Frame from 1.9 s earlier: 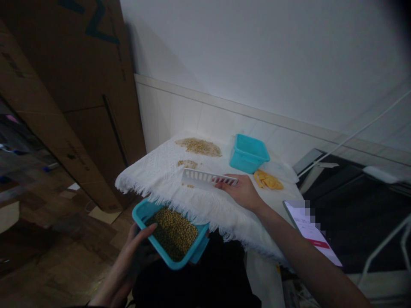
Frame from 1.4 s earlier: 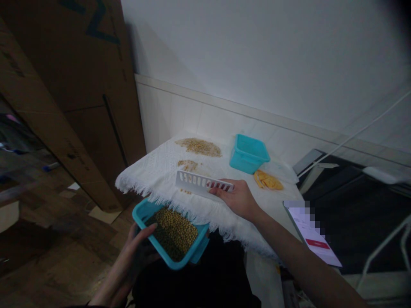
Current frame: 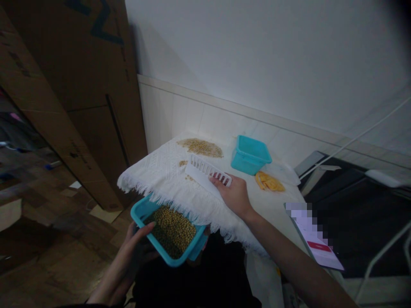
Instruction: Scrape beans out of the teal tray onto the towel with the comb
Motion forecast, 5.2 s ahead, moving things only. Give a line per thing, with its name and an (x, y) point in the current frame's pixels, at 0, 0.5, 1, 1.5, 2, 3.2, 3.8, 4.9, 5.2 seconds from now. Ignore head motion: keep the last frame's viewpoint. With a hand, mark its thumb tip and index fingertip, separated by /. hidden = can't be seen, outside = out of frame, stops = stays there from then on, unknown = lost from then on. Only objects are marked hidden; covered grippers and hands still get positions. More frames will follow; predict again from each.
white comb-like scraper: (207, 175) (200, 176) (199, 179) (195, 187) (202, 189) (224, 176) (231, 170) (210, 165) (212, 164)
right hand: (210, 177)/(212, 184) (203, 179)/(204, 185) (200, 182)/(202, 190) (199, 191)/(200, 198) (205, 195)/(203, 202) (229, 173)/(230, 173) (234, 166)/(234, 168) (214, 161)/(213, 164) (215, 160)/(214, 163)

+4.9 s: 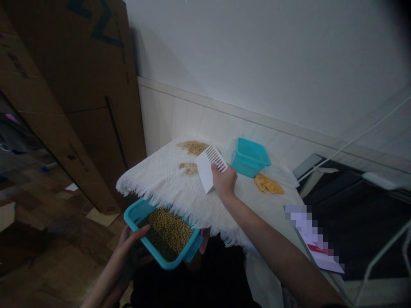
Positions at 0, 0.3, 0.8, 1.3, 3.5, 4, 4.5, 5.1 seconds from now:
white comb-like scraper: (210, 168) (212, 166) (210, 166) (211, 168) (194, 155) (187, 162) (200, 165) (209, 172)
small cluster of yellow beans: (189, 169) (189, 169) (189, 169) (189, 169) (189, 169) (183, 170) (179, 174) (182, 176)
right hand: (214, 164)/(213, 167) (215, 162)/(214, 166) (213, 163)/(212, 166) (215, 165)/(214, 168) (197, 157)/(196, 158) (189, 164)/(188, 162) (202, 168)/(201, 165) (212, 174)/(211, 173)

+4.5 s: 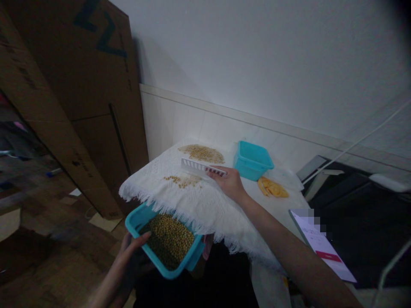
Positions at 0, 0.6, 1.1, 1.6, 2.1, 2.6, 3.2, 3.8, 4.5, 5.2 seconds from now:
teal tray of beans: (164, 240) (170, 242) (175, 246) (177, 247) (176, 246) (175, 246) stops
white comb-like scraper: (202, 169) (211, 176) (217, 183) (227, 192) (230, 193) (221, 198) (219, 191) (214, 191) (211, 193) (202, 195)
left hand: (157, 236)/(143, 225) (160, 232)/(149, 227) (167, 238)/(153, 224) (166, 232)/(155, 222) (166, 235)/(155, 223) (164, 232)/(155, 222) (163, 232)/(152, 225) stops
right hand: (204, 172)/(203, 169) (214, 179)/(214, 177) (221, 186)/(220, 184) (230, 194)/(229, 191) (234, 197)/(233, 194) (224, 201)/(223, 197) (221, 193)/(220, 191) (218, 195)/(215, 192) (215, 197)/(211, 193) (206, 198)/(200, 193)

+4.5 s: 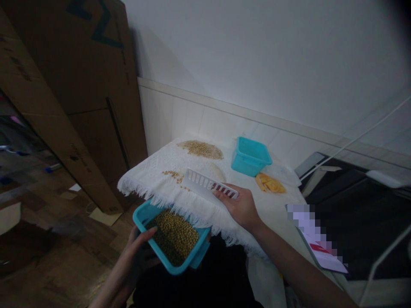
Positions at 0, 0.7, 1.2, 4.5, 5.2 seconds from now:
white comb-like scraper: (209, 187) (199, 189) (201, 191) (194, 167) (194, 167)
right hand: (213, 191)/(209, 188) (203, 192)/(198, 187) (205, 192)/(203, 196) (196, 165)/(198, 171) (198, 164)/(200, 168)

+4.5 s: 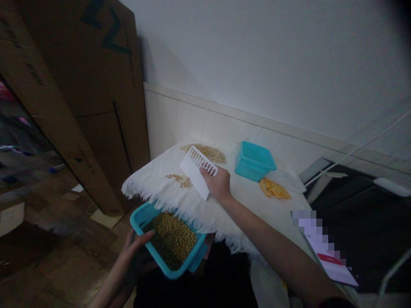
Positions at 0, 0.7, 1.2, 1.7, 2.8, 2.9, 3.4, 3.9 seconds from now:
teal tray of beans: (168, 240) (168, 240) (169, 240) (167, 239) (165, 236) (165, 237) (164, 236) (162, 234)
white comb-like scraper: (198, 171) (199, 171) (221, 172) (210, 182) (208, 188) (208, 190) (209, 193) (203, 193)
left hand: (160, 236)/(148, 222) (160, 230)/(148, 223) (160, 231)/(148, 223) (159, 230)/(146, 223) (155, 226)/(144, 221) (155, 227)/(144, 221) (154, 226)/(143, 220) (150, 226)/(141, 220)
right hand: (201, 169)/(203, 175) (202, 168)/(204, 172) (224, 168)/(225, 172) (214, 179)/(217, 188) (214, 192)/(214, 199) (214, 192)/(215, 201) (214, 196)/(214, 203) (207, 196)/(208, 204)

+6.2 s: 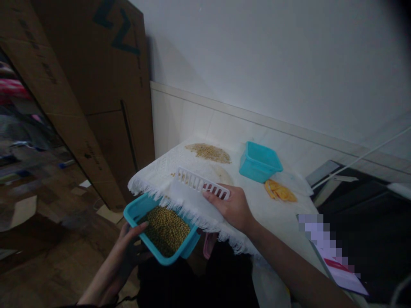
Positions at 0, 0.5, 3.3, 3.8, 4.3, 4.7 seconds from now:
teal tray of beans: (161, 228) (163, 229) hidden (158, 226) (149, 223) (145, 221)
white comb-like scraper: (200, 189) (214, 184) (223, 177) (200, 170) (186, 170) (183, 166)
small cluster of yellow beans: (177, 176) (177, 176) (177, 176) (177, 176) (177, 176) (165, 176)
right hand: (204, 191)/(204, 198) (217, 183)/(221, 190) (228, 173)/(229, 178) (204, 167)/(206, 173) (188, 166)/(191, 173) (185, 168)/(189, 177)

